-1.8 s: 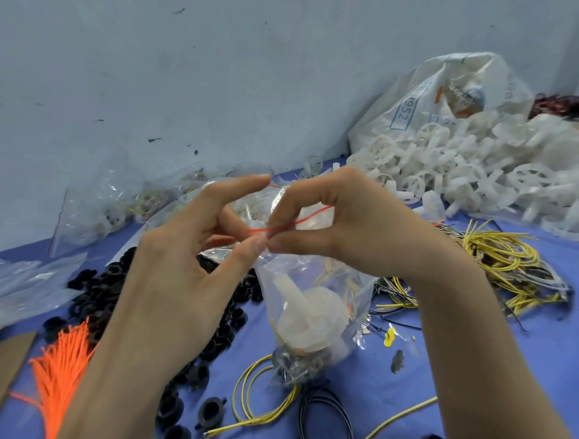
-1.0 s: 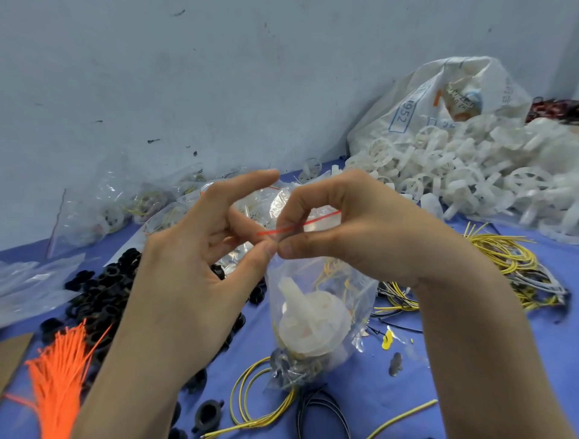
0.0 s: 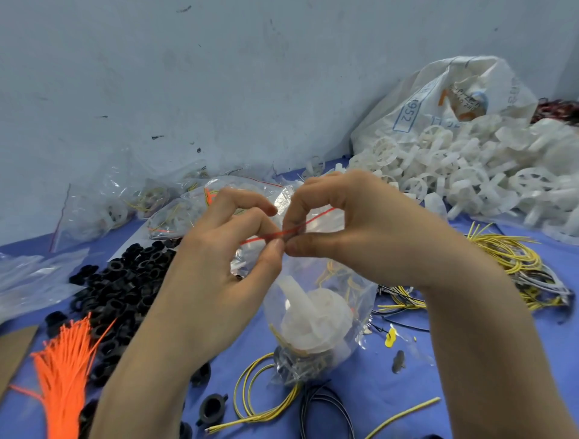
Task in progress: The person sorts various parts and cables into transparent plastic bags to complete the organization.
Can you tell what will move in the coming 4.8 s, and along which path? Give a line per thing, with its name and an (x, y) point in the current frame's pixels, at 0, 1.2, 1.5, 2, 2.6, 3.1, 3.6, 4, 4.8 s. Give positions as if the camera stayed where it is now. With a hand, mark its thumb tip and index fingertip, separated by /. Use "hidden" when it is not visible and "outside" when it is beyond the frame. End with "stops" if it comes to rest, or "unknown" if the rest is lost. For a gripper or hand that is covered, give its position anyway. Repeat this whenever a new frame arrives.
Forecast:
clear zip bag filled with parts: (315, 297) (307, 294) (308, 294) (304, 294) (301, 293) (298, 288) (294, 288) (297, 295) (299, 300)
left hand: (280, 238)/(279, 248) (274, 244)/(273, 257) (282, 245)/(282, 256) (285, 243)/(283, 254) (275, 239)/(256, 264) (269, 241)/(243, 272) (233, 254)/(211, 282) (258, 242)/(227, 283) (276, 246)/(272, 253)
right hand: (277, 251)/(279, 246) (282, 240)/(288, 235) (281, 244)/(290, 239) (290, 238)/(297, 234) (309, 239)/(326, 228) (333, 219)/(352, 216) (338, 213)/(358, 213) (315, 225)/(315, 221) (287, 236)/(289, 237)

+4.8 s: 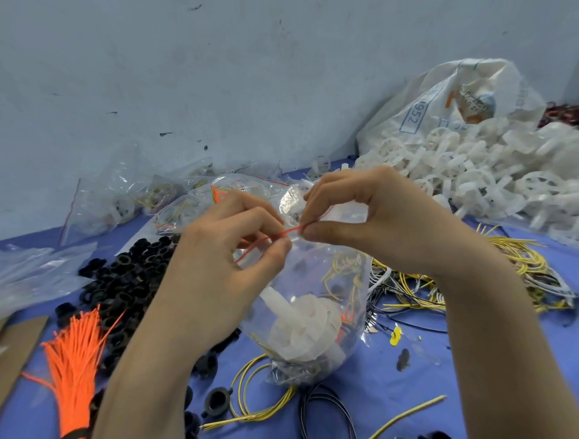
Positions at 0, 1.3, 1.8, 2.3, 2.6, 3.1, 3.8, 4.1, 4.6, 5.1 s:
clear zip bag filled with parts: (306, 297) (313, 292) (176, 179) stops
stack of empty clear zip bags: (61, 274) (61, 274) (61, 274) (61, 274) outside outside (122, 332) stops
left hand: (289, 242)/(284, 249) (133, 296)/(137, 304) (131, 288)/(133, 289) (52, 308)/outside (24, 301)/outside outside outside outside outside outside
right hand: (299, 232)/(301, 233) (294, 256)/(303, 270) (232, 207)/(239, 202) (249, 281)/(258, 256) (251, 279)/(258, 255) (252, 278)/(255, 259) (254, 282)/(257, 273) (255, 286)/(255, 277) (271, 296)/(273, 284) (257, 294)/(251, 280)

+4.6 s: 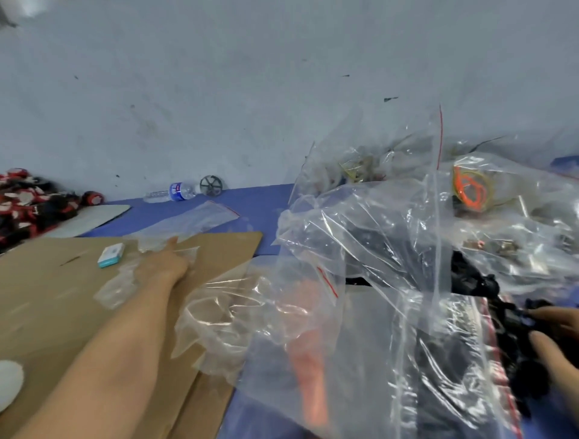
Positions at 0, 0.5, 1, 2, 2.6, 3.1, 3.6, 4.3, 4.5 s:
clear zip bag with red seal: (185, 225) (195, 223) (206, 245) outside outside outside outside outside (578, 293)
crumpled empty clear bag: (127, 281) (133, 278) (122, 302) (114, 372) stops
left hand: (182, 256)/(174, 233) (192, 256)/(194, 243) (184, 273)/(177, 274) (540, 331)/(483, 344) unknown
right hand: (529, 348)/(530, 328) (532, 347)/(528, 323) (535, 339)/(525, 323) outside outside outside outside outside (564, 362)/(530, 325)

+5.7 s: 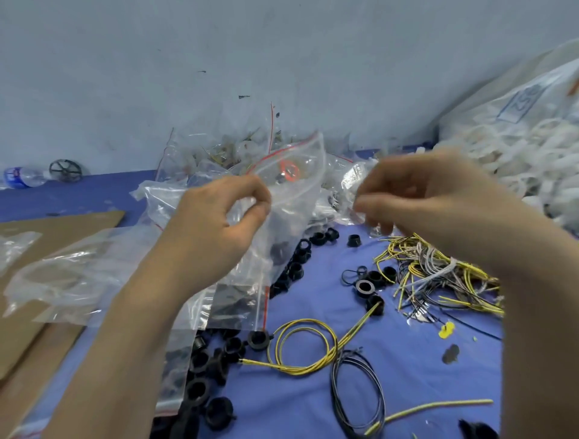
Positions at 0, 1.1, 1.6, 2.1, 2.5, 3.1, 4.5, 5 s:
clear zip bag with red seal: (276, 213) (283, 220) (290, 220) (296, 220) (305, 219) (297, 210) (351, 240) (328, 232)
coiled yellow cable: (305, 346) (350, 345) (429, 243) (502, 231) (494, 224) (517, 201) (386, 188) (388, 259)
coiled black cable: (357, 394) hidden hidden hidden hidden (494, 200) hidden (393, 234)
coiled orange cable: (489, 249) (489, 249) (489, 249) (489, 249) (498, 244) (531, 207) (407, 108) (387, 239)
black plastic ring cap: (280, 252) (299, 274) (304, 268) (308, 263) (312, 262) (301, 256) hidden hidden
left hand: (268, 205)/(271, 212) (283, 204)/(289, 202) unknown
right hand: (349, 203)/(349, 210) (354, 385)/(339, 372) (448, 249)/(412, 234) (510, 236)/(499, 238) (505, 239)/(496, 242) (524, 215)/(524, 213) (327, 119)/(379, 159) (334, 228)/(353, 241)

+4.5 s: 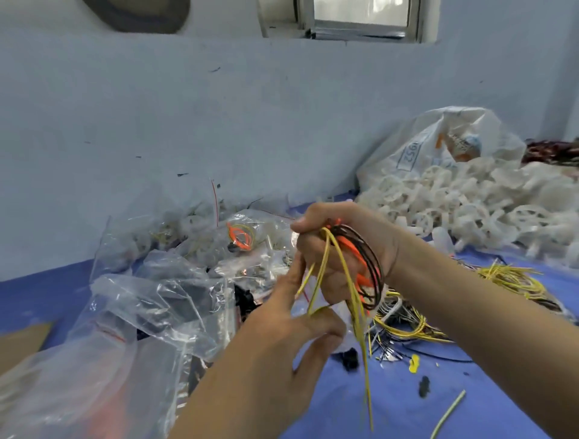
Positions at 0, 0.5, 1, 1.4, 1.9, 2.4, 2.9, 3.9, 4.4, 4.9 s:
clear zip bag with red seal: (321, 312) (301, 311) (294, 298) (248, 297) (258, 290) (296, 294) (306, 310) hidden hidden (295, 297)
coiled yellow cable: (342, 272) (352, 317) (319, 327) (286, 336) (289, 329) (305, 355) (313, 361) hidden hidden (303, 363)
coiled black cable: (362, 262) (352, 304) hidden hidden hidden hidden hidden hidden hidden hidden
coiled orange cable: (357, 267) (354, 314) (303, 350) (279, 349) (276, 337) (302, 359) (316, 356) hidden hidden (301, 346)
small clear bag of metal hardware: (321, 244) (321, 244) (321, 244) (321, 244) (315, 240) (349, 165) (285, 242) hidden hidden hidden
white plastic spoked wheel: hidden hidden hidden hidden hidden hidden hidden hidden (419, 223) (422, 201)
left hand: (341, 339)/(342, 346) (380, 350)/(384, 342) (305, 322)/(311, 315) (233, 282)/(218, 288) (245, 298)/(245, 283) (301, 306)/(306, 308) (313, 320)/(325, 302) unknown
right hand: (283, 221)/(331, 250) (300, 296)/(319, 307) (294, 302)/(289, 306) (307, 268)/(307, 261) (326, 237)/(328, 222) (322, 195)/(375, 125) (288, 255)/(272, 242) (395, 241)/(401, 231) (385, 229)/(396, 228) (388, 209)/(402, 204)

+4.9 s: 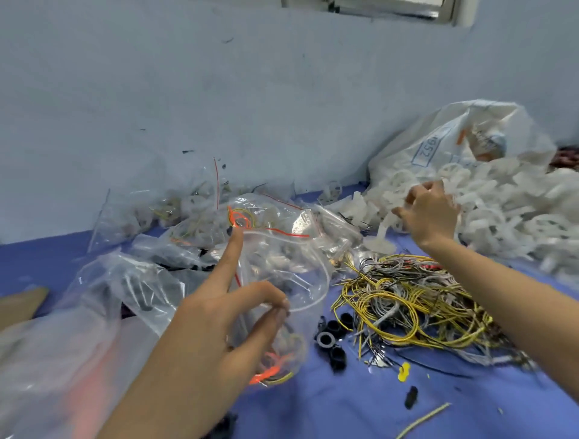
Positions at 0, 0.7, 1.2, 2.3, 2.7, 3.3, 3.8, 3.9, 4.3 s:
clear zip bag with red seal: (279, 299) (255, 312) (270, 315) (273, 303) (303, 327) (301, 362) (303, 366) (304, 367) (297, 368)
coiled yellow cable: (279, 373) (261, 390) (257, 400) (278, 377) (319, 410) (307, 422) (306, 425) (308, 424) (302, 422)
coiled orange cable: (265, 371) (238, 388) (246, 394) (256, 375) (290, 424) (276, 416) stops
white plastic spoked wheel: (398, 215) (270, 211) (266, 355) (282, 341) (313, 375) (301, 386) (303, 386) (303, 386) (298, 386)
white plastic spoked wheel: (434, 201) (303, 177) (296, 197) (259, 310) (284, 337) (276, 355) (278, 358) (279, 356) (273, 357)
left hand: (301, 315)/(296, 309) (265, 307)/(266, 301) (278, 324)/(290, 302) (214, 295)/(217, 279) (230, 291)/(240, 259) (262, 299)/(275, 255) (267, 306)/(279, 262) (267, 304)/(273, 260) (257, 309)/(263, 259)
right hand: (396, 206)/(412, 202) (278, 219)/(298, 204) (315, 191)/(307, 146) (318, 233)/(313, 223) (354, 238)/(338, 210) (260, 302)/(255, 297) (264, 305)/(266, 305) (263, 302)/(267, 304) (259, 303)/(257, 303)

